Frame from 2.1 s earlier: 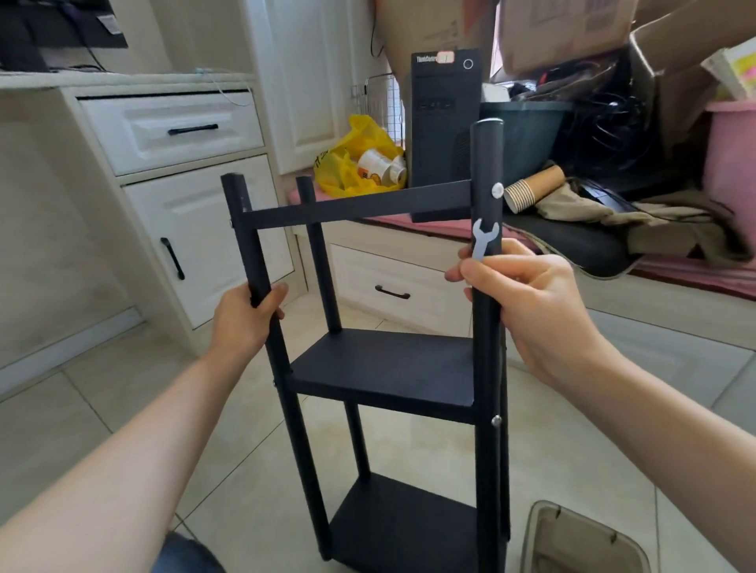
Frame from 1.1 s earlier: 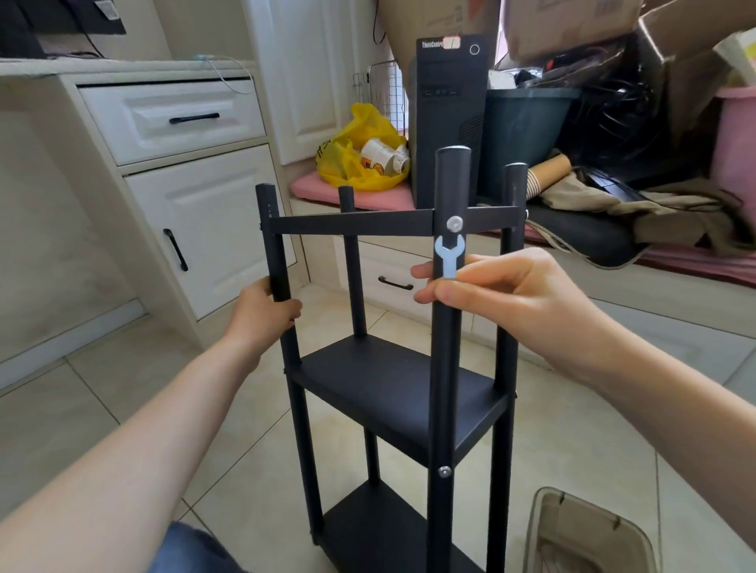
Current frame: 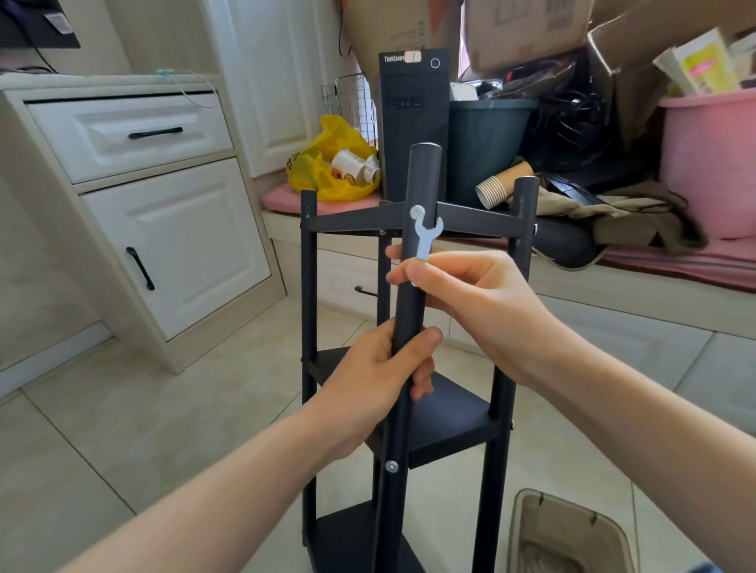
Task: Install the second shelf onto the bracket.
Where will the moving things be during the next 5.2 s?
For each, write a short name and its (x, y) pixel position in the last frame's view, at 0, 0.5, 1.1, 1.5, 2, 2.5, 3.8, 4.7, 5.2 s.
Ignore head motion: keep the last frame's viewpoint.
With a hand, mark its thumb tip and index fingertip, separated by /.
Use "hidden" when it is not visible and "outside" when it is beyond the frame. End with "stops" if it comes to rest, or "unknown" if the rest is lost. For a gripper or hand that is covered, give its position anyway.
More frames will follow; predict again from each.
black three-tier shelf rack: (408, 402) (435, 411) (438, 418) (435, 417) (429, 423) (432, 421) (426, 421) stops
small silver wrench: (425, 243) (415, 236) (419, 242) (415, 239) (409, 238) (404, 236) (402, 237) (404, 241) (410, 237)
left hand: (443, 330)/(429, 352) (411, 300)/(420, 347) (397, 290)/(401, 344) (396, 293)/(397, 345) (395, 305)/(398, 355) (398, 302)/(393, 356) (393, 301)/(384, 356) (394, 311)/(387, 359) (392, 305)/(384, 357)
right hand: (410, 267)/(391, 279) (406, 258)/(387, 270) (411, 253)/(400, 279) (413, 242)/(402, 273) (402, 243)/(414, 290) (395, 241)/(393, 270) (399, 242)/(399, 280) (400, 246)/(401, 283) (406, 241)/(406, 277)

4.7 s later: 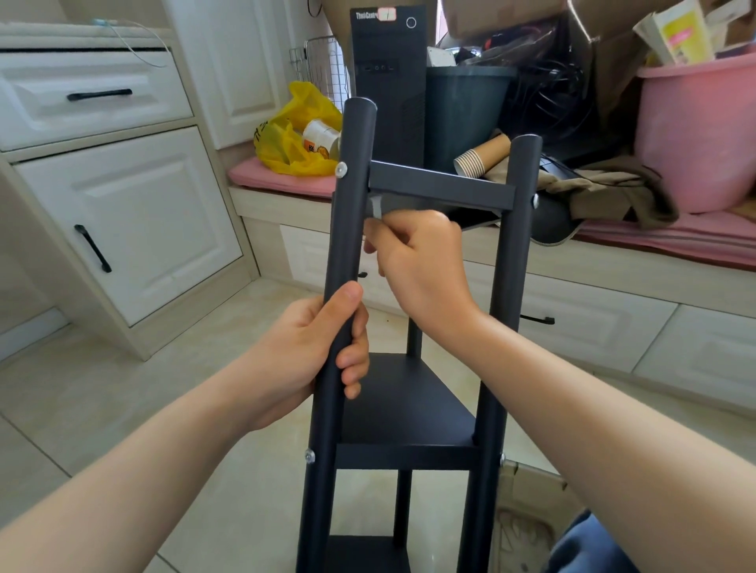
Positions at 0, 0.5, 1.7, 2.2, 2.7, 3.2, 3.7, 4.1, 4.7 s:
black three-tier shelf rack: (402, 404) (399, 403) (398, 400) (395, 395) (388, 392) (386, 380) (397, 360) (390, 370) (388, 359)
small silver wrench: (377, 210) (383, 206) (375, 212) (440, 216) (492, 227) (493, 215) (499, 202) (434, 223) (388, 216)
left hand: (365, 286)/(359, 338) (363, 279)/(355, 336) (358, 280)/(350, 333) (356, 271)/(352, 322) (361, 280)/(335, 318) (339, 265)/(326, 313) (331, 264)/(334, 298) (299, 256)/(298, 274) (376, 273)/(392, 307)
right hand: (372, 215)/(375, 256) (379, 210)/(380, 249) (368, 220)/(363, 252) (429, 229)/(438, 273) (469, 238)/(453, 248) (471, 227)/(453, 231) (477, 215)/(456, 216) (415, 244)/(392, 247) (369, 233)/(348, 242)

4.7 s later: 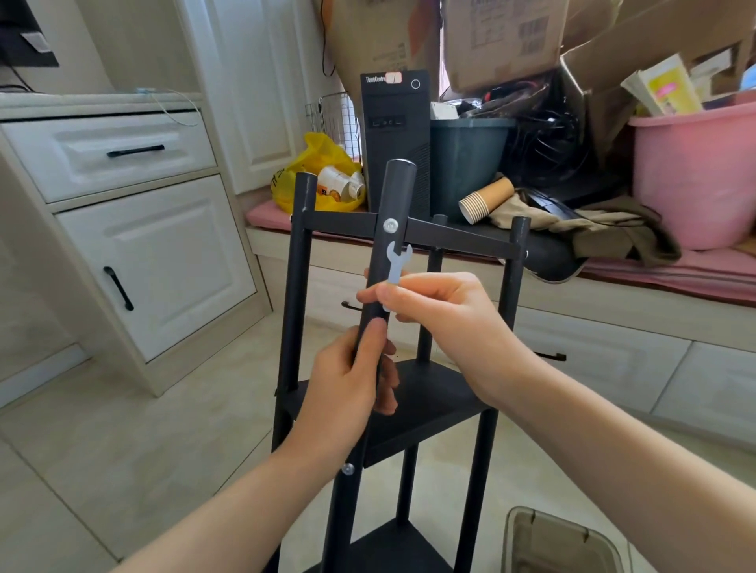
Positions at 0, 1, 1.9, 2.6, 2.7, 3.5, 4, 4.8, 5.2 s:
black three-tier shelf rack: (396, 404) (403, 427) (390, 415) (388, 413) (387, 414) (389, 423) (378, 421) (379, 429) (383, 432)
small silver wrench: (395, 271) (419, 279) (372, 256) (361, 254) (361, 254) (347, 248) (349, 267) (335, 257) (338, 254)
left hand: (384, 322)/(400, 352) (390, 321)/(392, 367) (360, 318)/(349, 365) (356, 317)/(346, 366) (356, 318)/(344, 367) (345, 324)/(337, 373) (336, 324)/(328, 374) (333, 329)/(323, 382) (334, 332)/(323, 384)
right hand: (378, 286)/(358, 294) (408, 291)/(392, 311) (367, 265)/(352, 282) (360, 265)/(349, 288) (358, 265)/(349, 291) (346, 259)/(339, 284) (351, 278)/(348, 309) (338, 267)/(329, 293) (342, 265)/(336, 283)

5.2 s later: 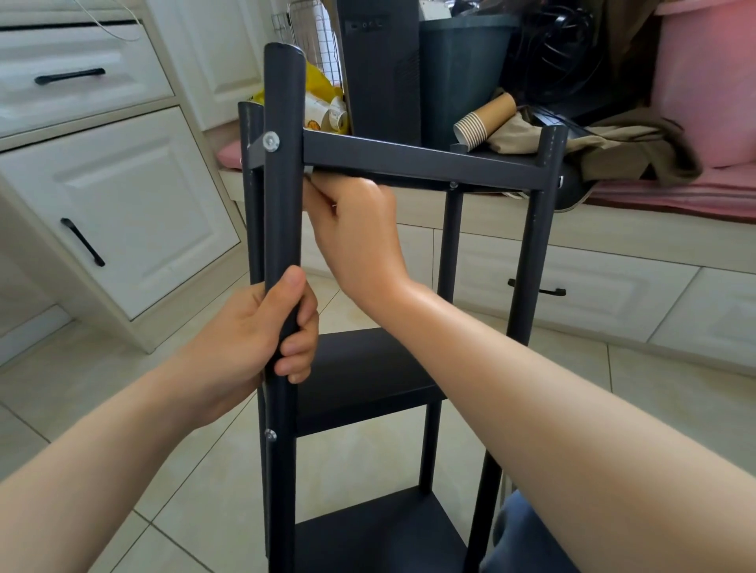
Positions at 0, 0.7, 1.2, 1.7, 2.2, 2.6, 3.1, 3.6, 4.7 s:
black three-tier shelf rack: (372, 376) (365, 374) (362, 374) (364, 376) (370, 373) (372, 371) (356, 360) (354, 360) (327, 362)
small silver wrench: (308, 171) (317, 181) (306, 178) (303, 175) (355, 218) (457, 257) (509, 239) (485, 214) (389, 210)
left hand: (305, 264)/(299, 327) (304, 264)/(298, 326) (302, 267)/(296, 326) (301, 270)/(295, 329) (332, 282)/(291, 325) (334, 289)/(282, 319) (285, 284)/(250, 299) (272, 269)/(239, 300) (213, 279)/(171, 252)
right hand: (315, 186)/(309, 210) (321, 191)/(321, 231) (309, 191)/(301, 226) (303, 186)/(303, 215) (352, 231)/(343, 257) (466, 268)/(452, 288) (507, 250)/(492, 264) (471, 229)/(459, 245) (381, 240)/(372, 266)

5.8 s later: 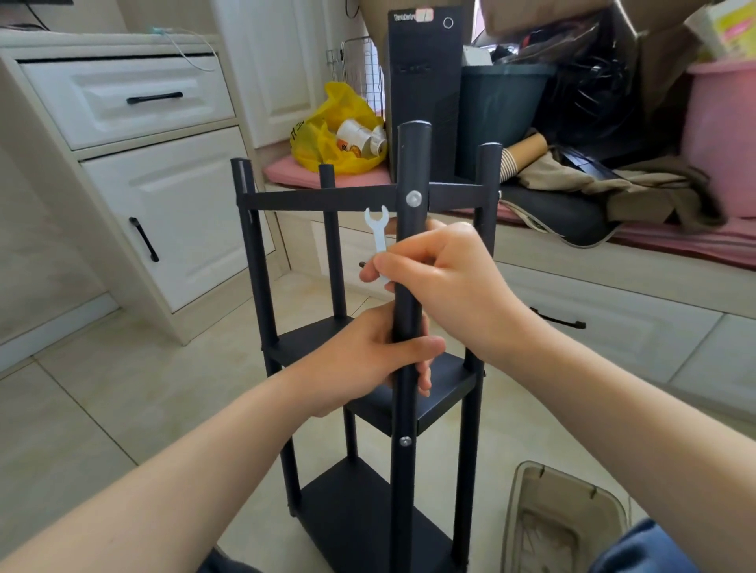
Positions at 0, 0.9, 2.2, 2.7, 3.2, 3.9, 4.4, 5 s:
black three-tier shelf rack: (380, 369) (409, 375) (403, 383) (405, 387) (400, 387) (401, 387) stops
small silver wrench: (379, 239) (405, 220) (386, 204) (377, 198) (376, 206) (385, 206) (387, 204) (375, 200)
left hand: (441, 344)/(427, 356) (398, 286)/(401, 294) (381, 294)/(369, 311) (382, 299)/(368, 317) (376, 300)/(362, 317) (382, 300)/(366, 317) (384, 299)/(366, 317) (389, 301)/(370, 319)
right hand: (378, 260)/(361, 277) (403, 244)/(387, 262) (383, 210)/(371, 239) (368, 205)/(363, 234) (376, 216)/(371, 252) (386, 215)/(377, 250) (385, 212)/(377, 251) (365, 207)/(366, 236)

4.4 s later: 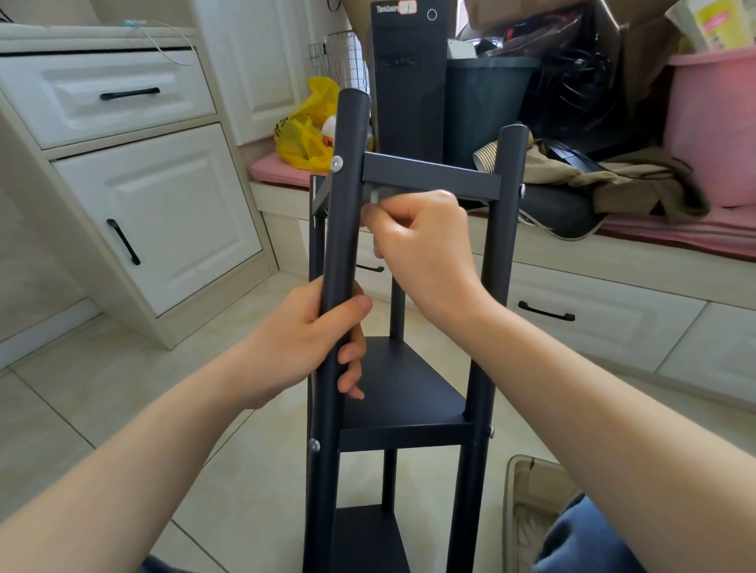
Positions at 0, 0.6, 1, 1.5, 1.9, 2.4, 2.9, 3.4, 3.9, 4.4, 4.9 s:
black three-tier shelf rack: (395, 390) (399, 389) (399, 385) (404, 389) (406, 388) (404, 389) (397, 387) (390, 378) (394, 380) (392, 371) (396, 350)
small silver wrench: (374, 198) (361, 195) (371, 200) (392, 198) (386, 199) (378, 196) (375, 204) (434, 239) (485, 234) (476, 216) (463, 211)
left hand: (374, 298)/(356, 317) (379, 300)/(359, 319) (377, 293)/(359, 315) (382, 299)/(367, 321) (383, 300)/(367, 322) (386, 300)/(357, 334) (375, 296)/(359, 321) (369, 302)/(350, 293) (371, 297)/(345, 297) (355, 289)/(339, 292) (345, 278)/(334, 287)
right hand: (373, 207)/(365, 247) (352, 202)/(354, 232) (369, 208)/(368, 241) (389, 207)/(376, 239) (384, 210)/(371, 243) (369, 208)/(365, 238) (373, 218)/(369, 250) (431, 258)/(435, 285) (466, 247)/(453, 260) (456, 234)/(444, 246) (441, 230)/(430, 242)

